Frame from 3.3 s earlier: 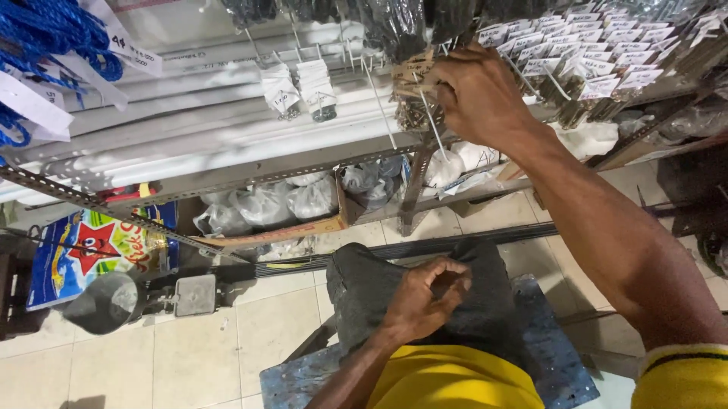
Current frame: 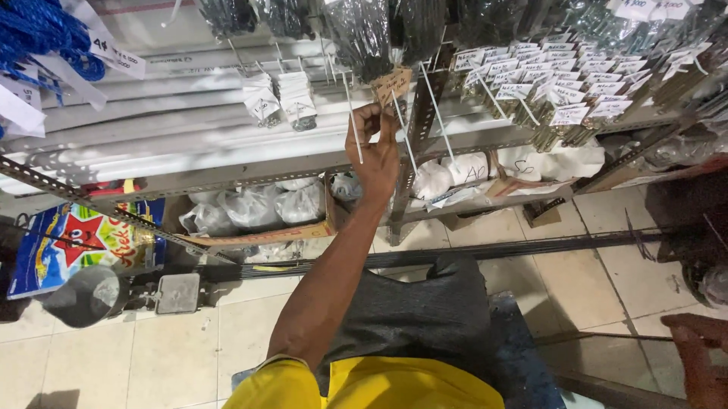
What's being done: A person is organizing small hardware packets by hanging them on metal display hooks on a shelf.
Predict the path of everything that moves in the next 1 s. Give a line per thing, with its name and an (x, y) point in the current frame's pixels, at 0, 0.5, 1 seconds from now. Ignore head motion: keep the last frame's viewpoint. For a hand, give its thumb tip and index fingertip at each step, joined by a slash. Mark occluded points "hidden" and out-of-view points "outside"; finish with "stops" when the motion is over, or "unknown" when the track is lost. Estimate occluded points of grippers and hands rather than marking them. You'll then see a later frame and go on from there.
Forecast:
hardware packet with brown cardboard label: (391, 89) (402, 128) (404, 182)
left hand: (386, 115)/(385, 114) (386, 143)/(386, 150) (392, 197)/(386, 197)
right hand: (669, 318)/(661, 317) (618, 318)/(610, 302) (574, 308)/(565, 299)

